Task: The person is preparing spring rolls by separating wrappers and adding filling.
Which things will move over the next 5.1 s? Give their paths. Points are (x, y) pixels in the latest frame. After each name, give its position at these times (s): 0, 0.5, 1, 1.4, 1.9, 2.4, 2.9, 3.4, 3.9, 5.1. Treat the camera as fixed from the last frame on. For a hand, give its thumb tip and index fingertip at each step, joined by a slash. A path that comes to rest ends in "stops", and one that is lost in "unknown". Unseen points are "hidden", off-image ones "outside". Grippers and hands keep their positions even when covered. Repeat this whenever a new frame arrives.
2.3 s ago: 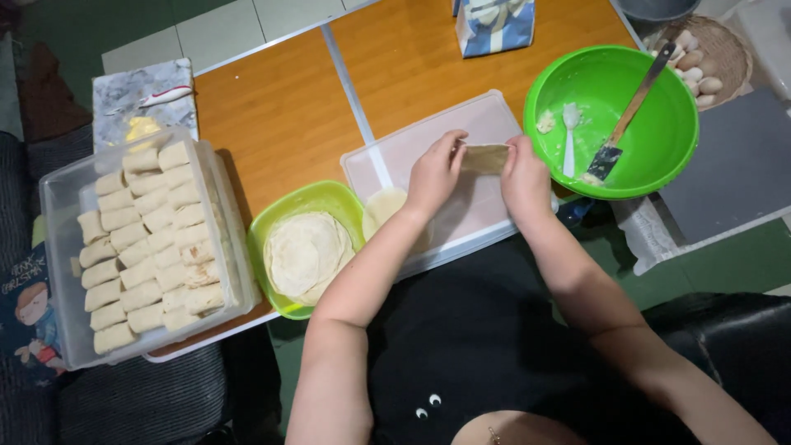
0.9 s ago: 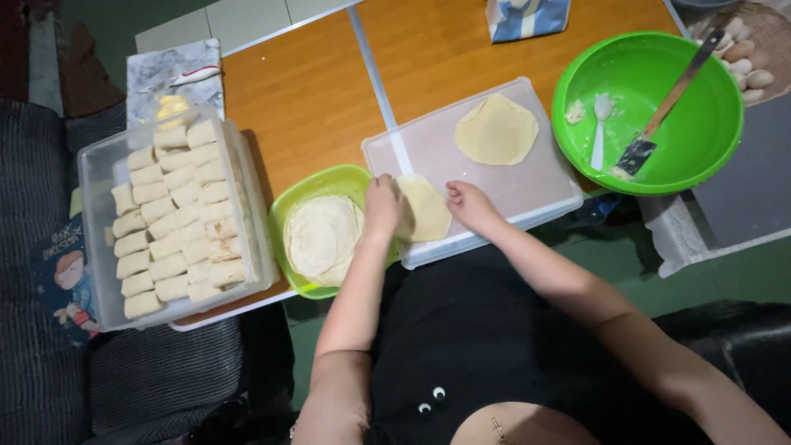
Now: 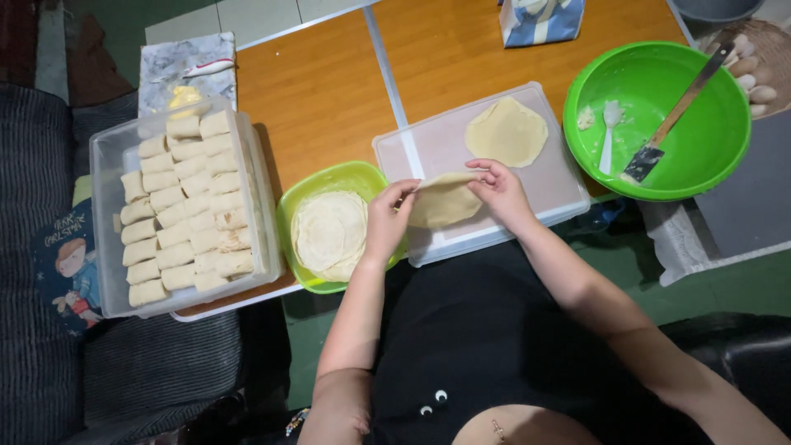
round dough wrapper: (444, 200) (446, 196) (451, 202) (433, 201) (464, 204) (459, 191) (453, 143) (451, 150) stops
left hand: (414, 194)/(417, 185) (409, 198)/(413, 196) (411, 184)/(400, 167) (397, 170)/(405, 162) (438, 207)/(441, 190) (431, 193)/(433, 167) (434, 164)/(432, 135) (427, 178)/(417, 152) (345, 221)/(334, 213) (345, 218)/(340, 217)
right hand: (471, 185)/(470, 168) (482, 192)/(483, 193) (481, 180)/(473, 162) (467, 203)/(453, 200) (492, 181)/(484, 179) (487, 176)/(481, 180) (480, 145)/(482, 134) (484, 162)/(487, 143) (478, 199)/(472, 186) (477, 197)/(472, 186)

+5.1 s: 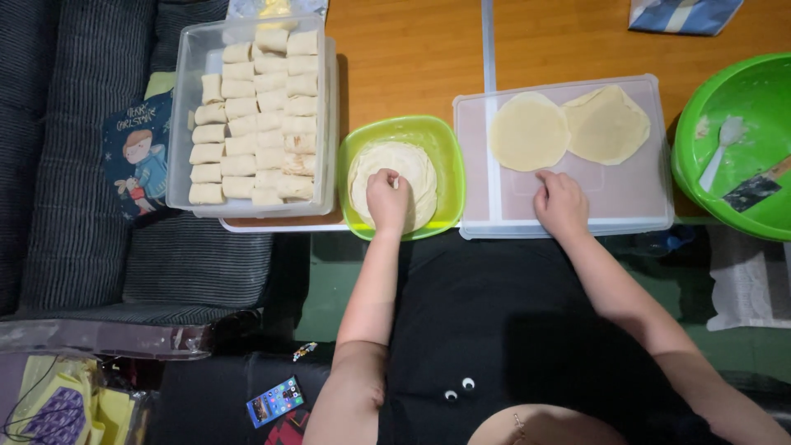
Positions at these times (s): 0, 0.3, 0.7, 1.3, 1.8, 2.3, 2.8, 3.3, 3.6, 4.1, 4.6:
left hand: (401, 178)/(395, 177) (405, 174)/(389, 163) (396, 171)/(389, 165) (391, 171)/(384, 165) (407, 190)/(393, 176) (402, 195)/(403, 179) (405, 196)/(393, 191) (396, 195)/(393, 194) (393, 188)/(389, 189) (393, 186)/(389, 187) (391, 207)/(381, 199)
right hand: (542, 189)/(539, 176) (543, 189)/(539, 177) (541, 190)/(538, 177) (542, 191)/(538, 178) (542, 192)/(538, 179) (540, 191)/(537, 178) (542, 191)/(538, 179) (540, 190)/(536, 177) (538, 190)/(535, 177) (399, 190)/(391, 178) (392, 181)/(394, 178)

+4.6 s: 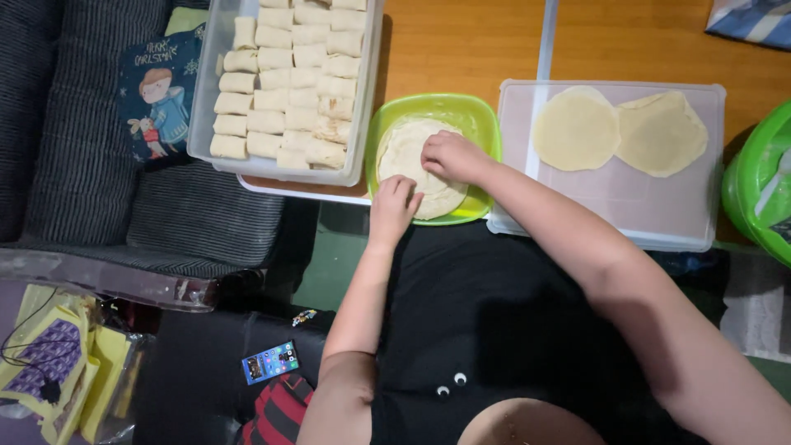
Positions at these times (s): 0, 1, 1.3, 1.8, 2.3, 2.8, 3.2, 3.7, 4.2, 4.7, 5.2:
round dough wrapper: (412, 156) (411, 158) (408, 163) (405, 165) (410, 162) (412, 145) (417, 134) (420, 127) (421, 122) (427, 114) (503, 145)
left hand: (421, 195)/(413, 186) (409, 182)/(405, 177) (404, 174)/(399, 167) (409, 187)/(391, 169) (396, 166)/(394, 163) (399, 142)/(396, 144) (398, 120)/(401, 121) (405, 115)/(408, 112) (403, 111)/(410, 105) (416, 101)/(416, 99) (489, 131)/(488, 121)
right hand: (426, 168)/(428, 165) (427, 174)/(425, 170) (423, 186)/(418, 171) (416, 168)/(418, 163) (420, 178)/(414, 160) (419, 147)/(428, 147) (425, 132)/(433, 134) (430, 124)/(433, 123) (434, 117)/(438, 118) (441, 105)/(438, 102) (528, 129)/(525, 121)

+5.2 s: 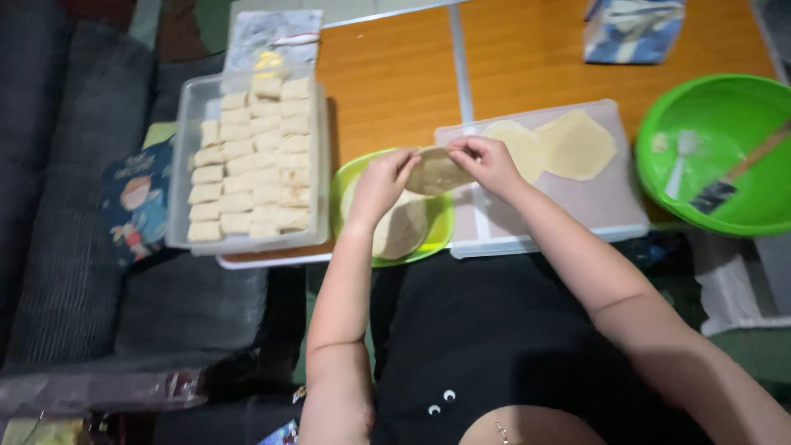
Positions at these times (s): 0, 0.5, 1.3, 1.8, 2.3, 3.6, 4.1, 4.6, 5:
round dough wrapper: (434, 171) (541, 208) (596, 197) (590, 190) (597, 191) (598, 193) (590, 183) stops
left hand: (417, 160)/(415, 153) (530, 192)/(531, 187) (576, 195)/(578, 173) (566, 173)/(567, 165) (572, 163)/(563, 161) (565, 197)/(555, 188) (508, 198)/(504, 194) (397, 214)/(393, 218) (402, 216)/(397, 214)
right hand: (453, 156)/(450, 150) (565, 198)/(565, 191) (623, 183)/(623, 186) (618, 187)/(620, 183) (630, 187)/(633, 184) (607, 215)/(639, 187) (599, 211)/(612, 189) (512, 201)/(507, 183) (430, 196)/(423, 190)

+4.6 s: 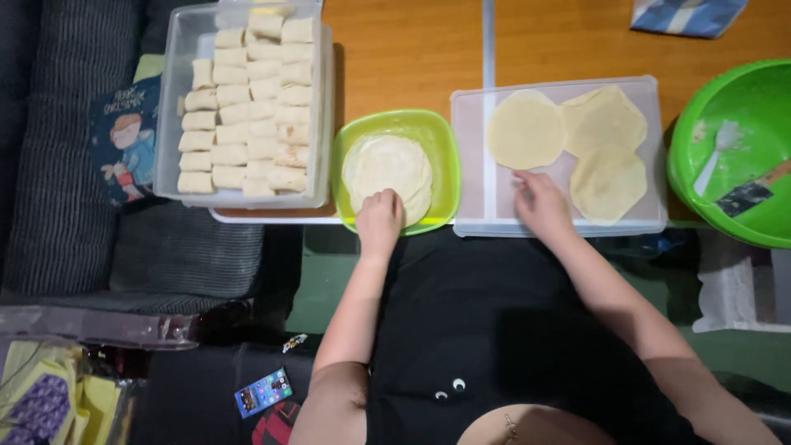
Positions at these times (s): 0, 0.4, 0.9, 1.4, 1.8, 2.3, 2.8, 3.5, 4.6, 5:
round dough wrapper: (391, 167) (391, 167) (391, 167) (393, 165) (396, 165) (395, 164) (390, 158) (387, 170) (384, 174) (384, 183)
left hand: (397, 197)/(392, 200) (402, 199)/(396, 197) (362, 164)/(358, 154) (364, 146)/(361, 139) (365, 137)/(365, 140) (370, 137)/(369, 138) (367, 140)/(365, 136) (383, 169)/(374, 150) (377, 192)/(379, 181) (371, 205)/(377, 193)
right hand: (521, 194)/(518, 174) (433, 181)/(427, 172) (417, 157)/(417, 146) (392, 135)/(387, 128) (384, 132)/(388, 132) (384, 129)/(388, 131) (384, 133)/(385, 133) (389, 163)/(387, 159) (404, 178)/(396, 169) (409, 200)/(397, 188)

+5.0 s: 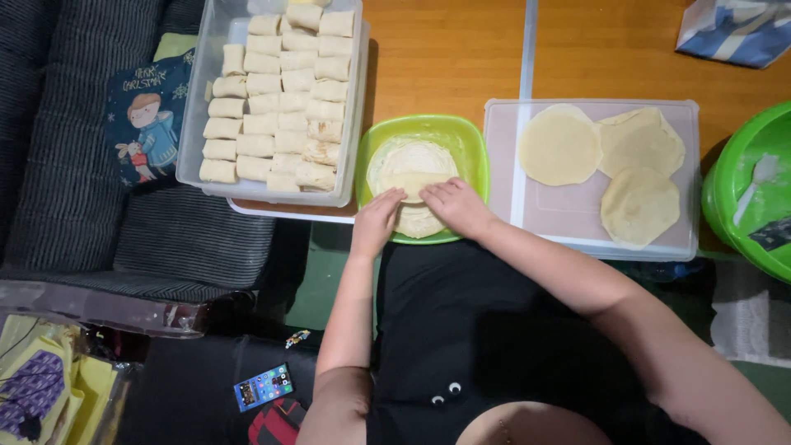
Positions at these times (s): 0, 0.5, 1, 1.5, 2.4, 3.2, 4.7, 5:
round dough wrapper: (413, 185) (414, 198) (417, 209) (423, 216) (449, 235) (589, 176) (564, 207) (564, 207)
left hand: (396, 207)/(404, 195) (395, 226)/(403, 214) (397, 236)/(406, 226) (411, 241)/(411, 237) (433, 219)/(430, 211) (589, 166)/(587, 164) (533, 241)/(534, 237) (533, 240)/(535, 237)
right hand: (436, 205)/(425, 192) (437, 222)/(426, 210) (440, 236)/(429, 227) (451, 247)/(436, 238) (474, 234)/(463, 223) (628, 188)/(617, 175) (735, 200)/(760, 199) (733, 202)/(762, 196)

